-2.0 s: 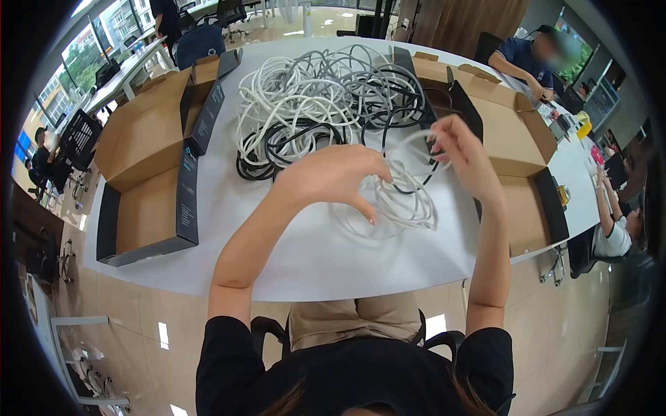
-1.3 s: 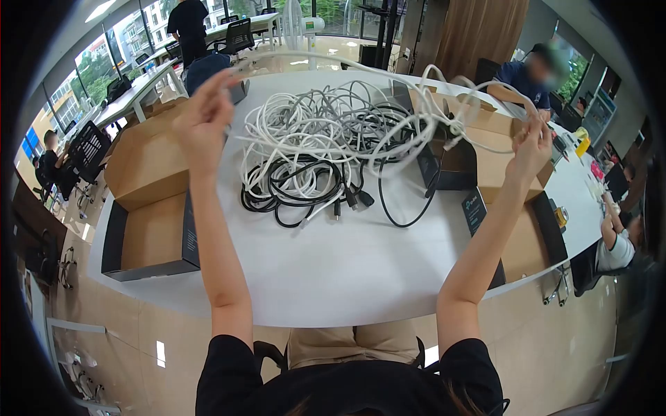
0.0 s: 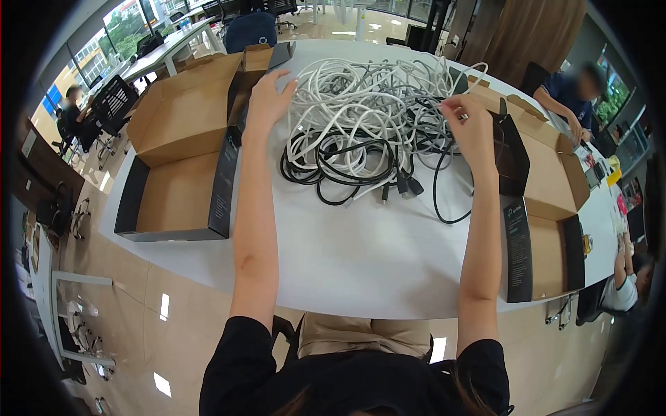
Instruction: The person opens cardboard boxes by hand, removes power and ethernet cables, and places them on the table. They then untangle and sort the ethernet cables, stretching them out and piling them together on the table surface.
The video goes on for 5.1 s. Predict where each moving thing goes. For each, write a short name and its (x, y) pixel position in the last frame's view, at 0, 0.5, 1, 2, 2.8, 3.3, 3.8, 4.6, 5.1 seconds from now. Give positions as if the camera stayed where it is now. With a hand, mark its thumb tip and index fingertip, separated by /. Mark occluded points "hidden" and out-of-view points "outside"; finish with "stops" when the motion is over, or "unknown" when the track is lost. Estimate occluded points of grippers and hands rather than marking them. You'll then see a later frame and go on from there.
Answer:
coiled pale white ethernet cable: (354, 161) (354, 161) (397, 137) (408, 127) (395, 155) (393, 157) (395, 156) (398, 171) (398, 171)
coiled black power cable: (356, 158) (354, 163) (400, 119) (404, 116) (402, 154) (398, 155) (401, 154) (412, 177) (412, 177)
left hand: (292, 82)/(286, 74) (368, 87)/(379, 77) (383, 148)/(389, 123) (270, 267)/(278, 232) unknown
right hand: (440, 112)/(446, 102) (358, 193)/(357, 169) (415, 118)/(411, 123) (437, 130)/(433, 116) (410, 174)/(412, 154) (412, 173)/(416, 158) (407, 177)/(414, 161) (589, 382)/(570, 389) unknown

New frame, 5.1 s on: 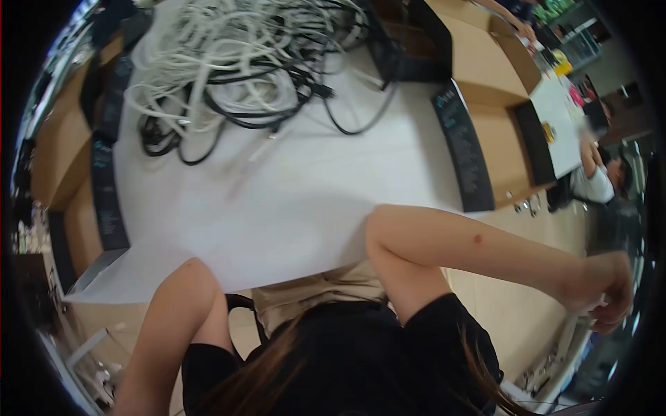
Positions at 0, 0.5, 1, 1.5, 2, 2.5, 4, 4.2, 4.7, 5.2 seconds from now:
coiled pale white ethernet cable: (253, 92) (253, 92) (247, 89) (199, 109) (74, 82) hidden (94, 27) (76, 39) (80, 36) (86, 65)
coiled black power cable: (257, 96) (257, 96) (257, 96) (222, 83) (256, 110) stops
tangled bunch of white and grey cables: (224, 47) (224, 47) (223, 23) (192, 36) stops
right hand: (618, 323)/(597, 326) (239, 70)/(260, 57) (260, 17)/(266, 31) (162, 33)/(163, 28) (204, 47)/(200, 37) unknown

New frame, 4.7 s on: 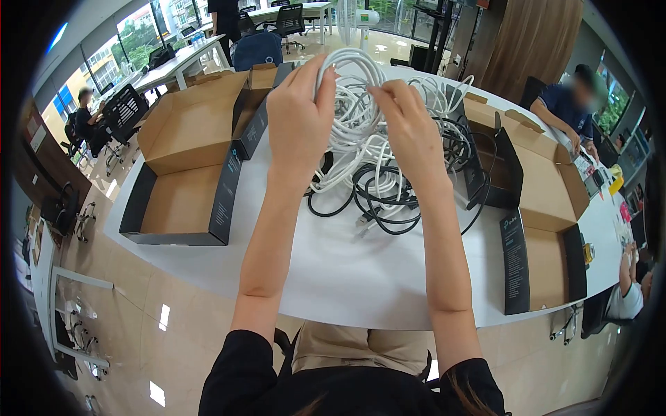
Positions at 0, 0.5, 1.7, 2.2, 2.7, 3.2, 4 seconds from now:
coiled pale white ethernet cable: (350, 96) (327, 109) (342, 169) (395, 117) hidden hidden hidden
tangled bunch of white and grey cables: (369, 135) (369, 135) (369, 135) (369, 135) (369, 135) (348, 127) (345, 114)
left hand: (329, 73)/(325, 60) (316, 88)/(324, 80) (209, 101)/(211, 88) (263, 75)/(272, 70) (285, 87)/(274, 80) (325, 172)/(325, 150) (237, 95)/(243, 103)
right hand: (385, 114)/(377, 95) (549, 106)/(540, 86) (607, 243)/(612, 241) (583, 173)/(591, 167) (451, 89)/(456, 73) (342, 150)/(342, 144) (412, 54)/(408, 52)

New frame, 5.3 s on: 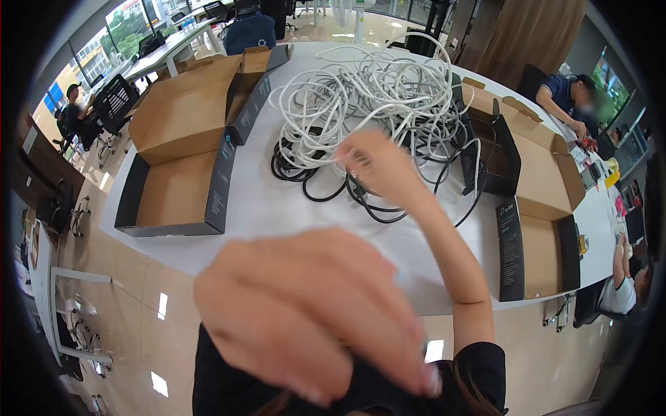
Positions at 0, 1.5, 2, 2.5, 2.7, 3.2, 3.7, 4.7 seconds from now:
coiled white ethernet cable: hidden (458, 102) (439, 130) (401, 152) (409, 150) (413, 133) (392, 125) (433, 93)
left hand: (324, 392)/(309, 359) outside (386, 113)/(395, 108) (415, 167)/(410, 150) (413, 144)/(410, 130) (414, 149)/(403, 134) (340, 84)/(331, 85) (203, 72)/(198, 68)
right hand: (344, 158)/(346, 152) (490, 96)/(483, 94) (476, 111)/(470, 106) (429, 129)/(428, 122) (437, 126)/(435, 119) (443, 107)/(439, 116) (436, 111)/(429, 116) (496, 97)/(521, 78)

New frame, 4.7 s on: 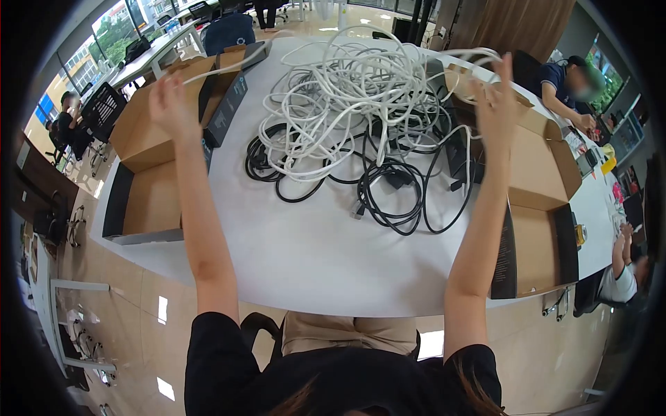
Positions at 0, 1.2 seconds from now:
coiled white ethernet cable: (401, 78) (367, 109)
left hand: (168, 79)/(163, 75) (258, 145)/(273, 134)
right hand: (476, 78)/(504, 56) (419, 91)/(418, 87)

